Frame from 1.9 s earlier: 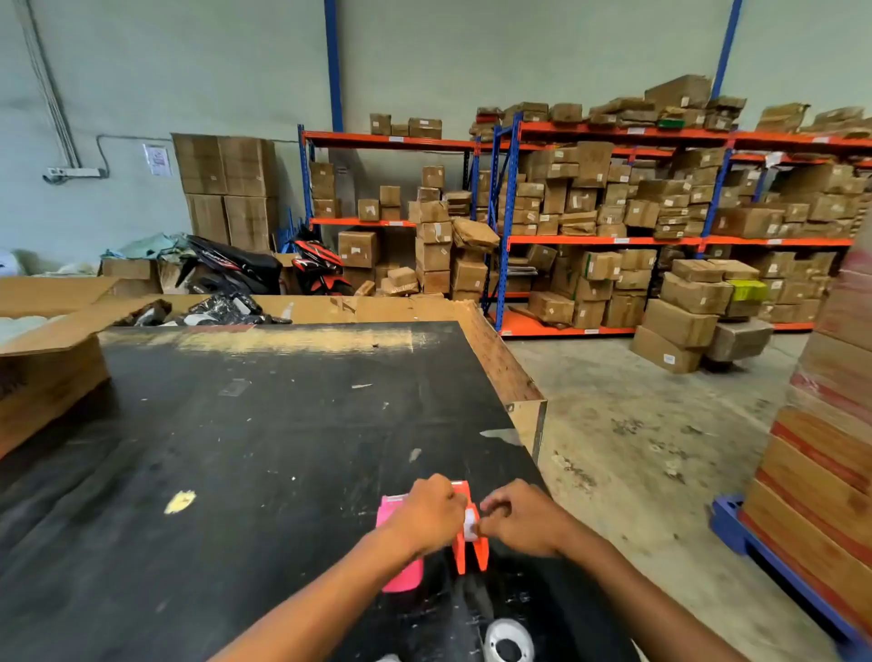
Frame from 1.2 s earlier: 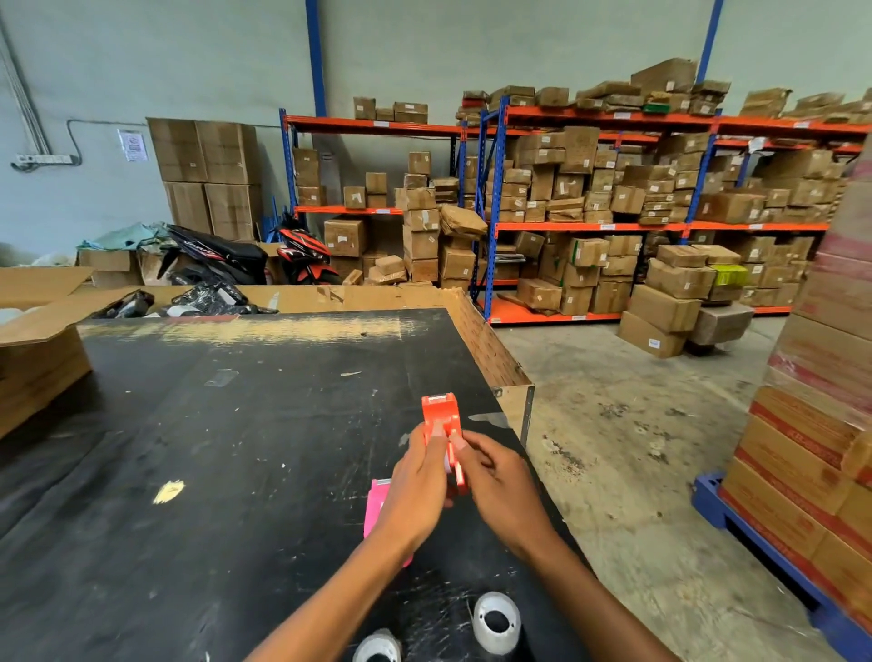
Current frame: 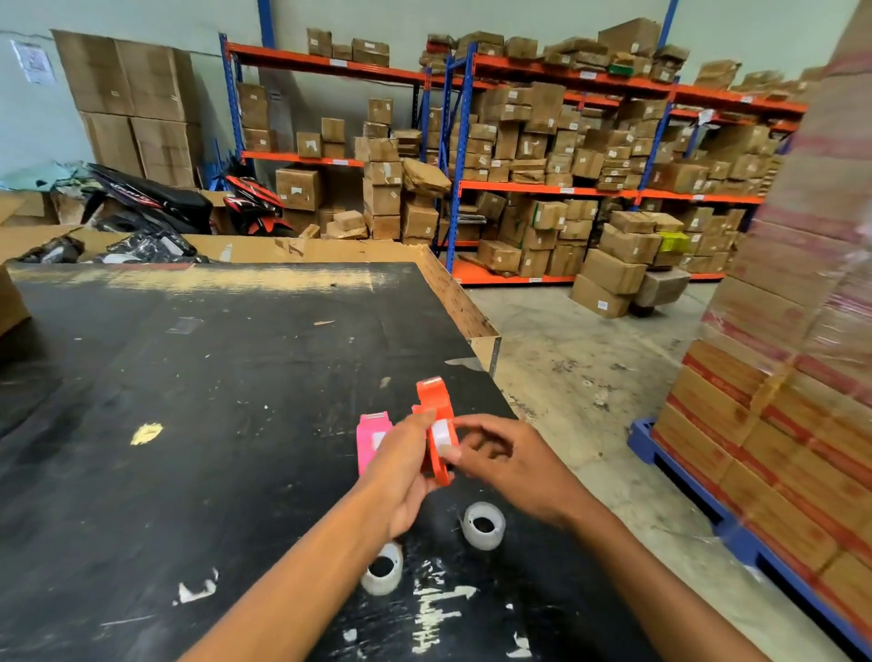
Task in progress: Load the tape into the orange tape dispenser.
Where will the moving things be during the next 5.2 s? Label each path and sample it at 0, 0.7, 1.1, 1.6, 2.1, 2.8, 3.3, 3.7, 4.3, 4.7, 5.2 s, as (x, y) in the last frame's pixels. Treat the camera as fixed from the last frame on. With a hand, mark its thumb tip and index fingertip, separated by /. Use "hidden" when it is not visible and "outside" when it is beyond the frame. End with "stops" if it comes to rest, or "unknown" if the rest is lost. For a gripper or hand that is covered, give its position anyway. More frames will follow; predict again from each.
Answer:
orange tape dispenser body: (436, 424) (460, 456) (408, 461) (368, 454) (379, 443) (377, 435) (367, 444) (379, 451) (371, 440) (368, 436) (364, 434)
orange dispenser side cover: (440, 432) (442, 431) (444, 431) (444, 431) (446, 433) (449, 436) (405, 431) (407, 445) (387, 448) (381, 445) (376, 442)
empty white tape core: (443, 437) (566, 569) (553, 557) stops
clear tape roll: (482, 525) (482, 525) (454, 473) (399, 452) (405, 437) (391, 441) (381, 452) (392, 457) (378, 449) (372, 444) (368, 446)
left hand: (436, 411)/(457, 417) (461, 448)/(463, 435) (414, 459)/(411, 444) (369, 450)/(372, 440) (377, 431)/(390, 437) (374, 425)/(385, 431) (367, 434)/(383, 439) (374, 434)/(397, 443) (362, 423)/(386, 406) (357, 418)/(389, 407) (354, 420)/(371, 397)
right hand: (444, 451)/(437, 431) (527, 556)/(534, 513) (453, 483)/(452, 464) (405, 461)/(395, 445) (410, 452)/(403, 419) (440, 425)/(444, 427) (406, 443)/(399, 418) (409, 455)/(403, 423) (393, 445)/(381, 420) (386, 444)/(378, 416) (382, 445)/(370, 422)

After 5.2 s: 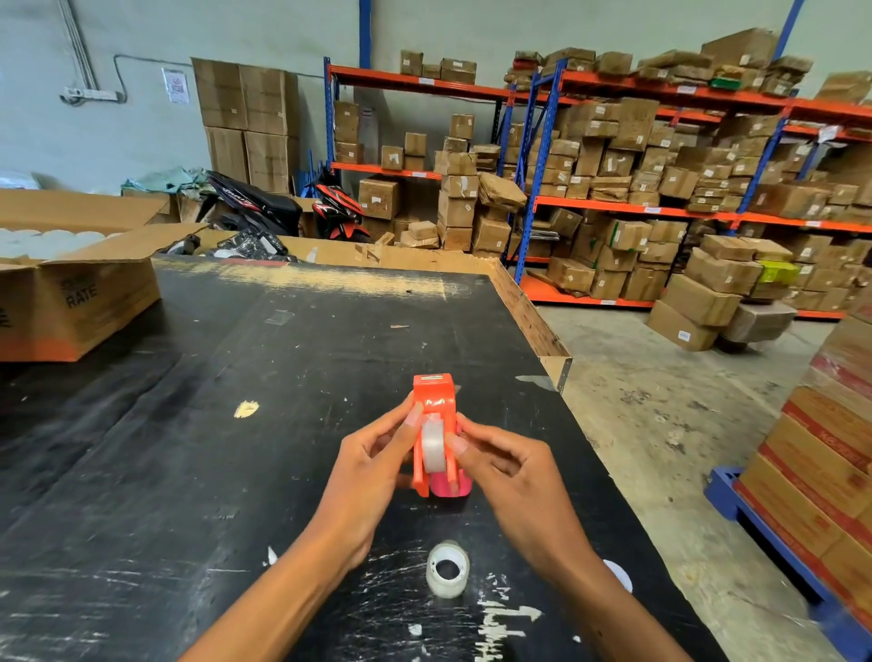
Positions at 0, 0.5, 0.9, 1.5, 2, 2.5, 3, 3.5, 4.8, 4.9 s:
orange tape dispenser body: (433, 431) (450, 432) (476, 415) (515, 408) (540, 399) (528, 426) (521, 441) (516, 437) (532, 442) (531, 443)
orange dispenser side cover: (451, 440) (467, 439) (485, 425) (517, 423) (538, 422) (531, 438) (528, 448) (521, 446) (540, 458) (538, 459)
clear tape roll: (433, 444) (450, 446) (468, 434) (505, 421) (533, 416) (521, 441) (514, 460) (507, 456) (535, 452) (534, 452)
left hand: (424, 416)/(439, 397) (442, 412)/(454, 392) (459, 400)/(468, 374) (486, 393)/(496, 413) (505, 397)/(514, 401) (499, 413)/(512, 412) (515, 449)/(501, 411) (503, 453)/(504, 410) (517, 432)/(542, 448) (516, 432)/(537, 450)
right hand: (450, 444)/(441, 421) (469, 435)/(457, 413) (500, 397)/(489, 360) (523, 411)/(506, 390) (513, 406)/(509, 393) (520, 371)/(517, 372) (512, 373)/(513, 379) (501, 372)/(503, 378) (536, 426)/(517, 442) (534, 429)/(514, 446)

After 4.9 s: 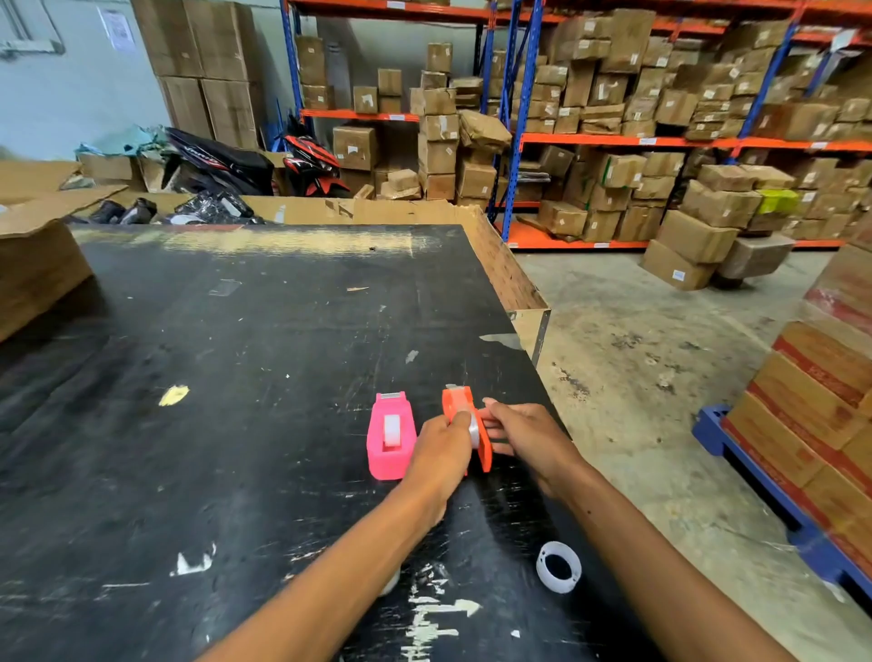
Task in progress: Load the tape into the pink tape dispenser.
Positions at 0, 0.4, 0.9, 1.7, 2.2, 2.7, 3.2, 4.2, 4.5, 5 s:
orange tape dispenser body: (463, 424) (459, 431) (427, 446) stops
clear tape roll: (391, 582) (391, 582) (391, 582) (391, 582) (391, 582) (391, 582) (391, 582) (359, 489) (357, 464) (372, 433)
empty white tape core: (392, 430) (392, 430) (389, 434) (392, 424) (417, 465) (436, 490) (474, 581) stops
small clear plastic spindle: hidden hidden hidden (390, 425) (396, 475) (414, 502) (355, 491) hidden hidden hidden
left hand: (461, 407)/(485, 424) (448, 414)/(472, 426) (399, 477)/(398, 431) (357, 438)/(354, 389) (391, 466)/(408, 475) (410, 489)/(425, 493) (353, 483)/(363, 477) (335, 501)/(349, 479) (332, 473)/(350, 450) (345, 438)/(359, 427)
right hand: (484, 400)/(464, 419) (494, 398)/(484, 417) (383, 425)/(409, 439) (382, 423)/(398, 433) (396, 485)/(425, 487) (412, 514)/(439, 514) (429, 593)/(457, 571) (341, 524)/(368, 417) (336, 500)/(364, 421) (367, 457)/(374, 436)

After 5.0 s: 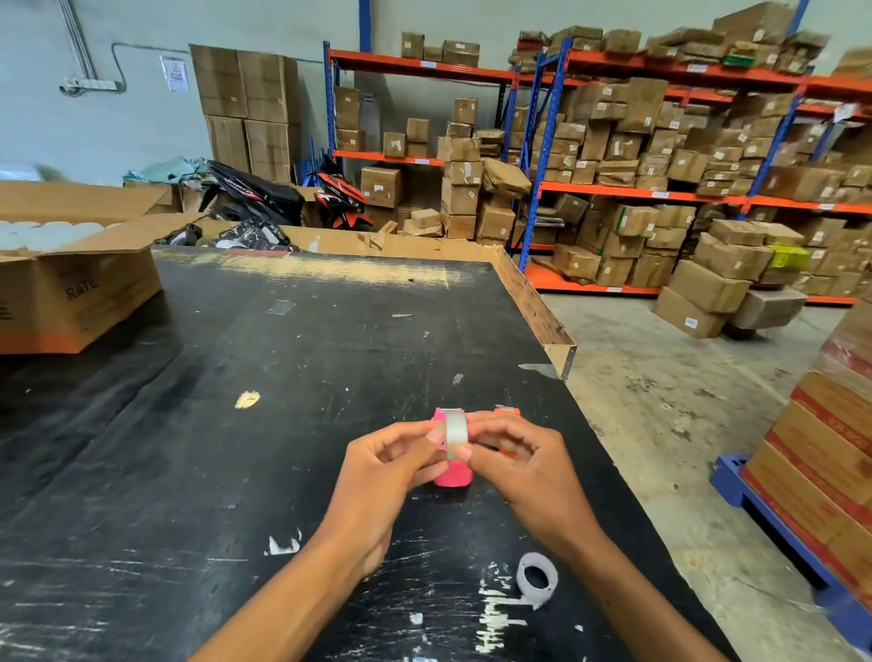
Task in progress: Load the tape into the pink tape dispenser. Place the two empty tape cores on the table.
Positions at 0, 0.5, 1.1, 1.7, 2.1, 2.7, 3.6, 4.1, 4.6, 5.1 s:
empty white tape core: (611, 566) (611, 566) (611, 566) (611, 566) (611, 566) (611, 566) (611, 566) (611, 566) (605, 571) (395, 470)
clear tape roll: (455, 433) (469, 414) (454, 441) (454, 445) (455, 444) (460, 445) (460, 445) (460, 445) (460, 445) hidden
empty white tape core: (537, 577) (537, 577) (537, 577) (537, 577) (537, 577) (537, 577) (537, 577) (537, 577) (525, 564) (318, 471)
left hand: (439, 434)/(448, 426) (444, 425)/(453, 403) (440, 443)/(449, 429) (437, 446)/(441, 430) (438, 448)/(443, 430) (449, 447)/(454, 423) (447, 450)/(449, 422) (503, 450)/(508, 428) (546, 589)/(539, 560) (330, 476)/(334, 456)
right hand: (458, 451)/(461, 434) (477, 404)/(481, 394) (451, 426)/(451, 432) (450, 431)/(459, 439) (451, 427)/(453, 429) (447, 405)/(451, 409) (466, 386)/(461, 394) (565, 470)/(563, 469) (588, 587)/(589, 559) (386, 483)/(384, 455)

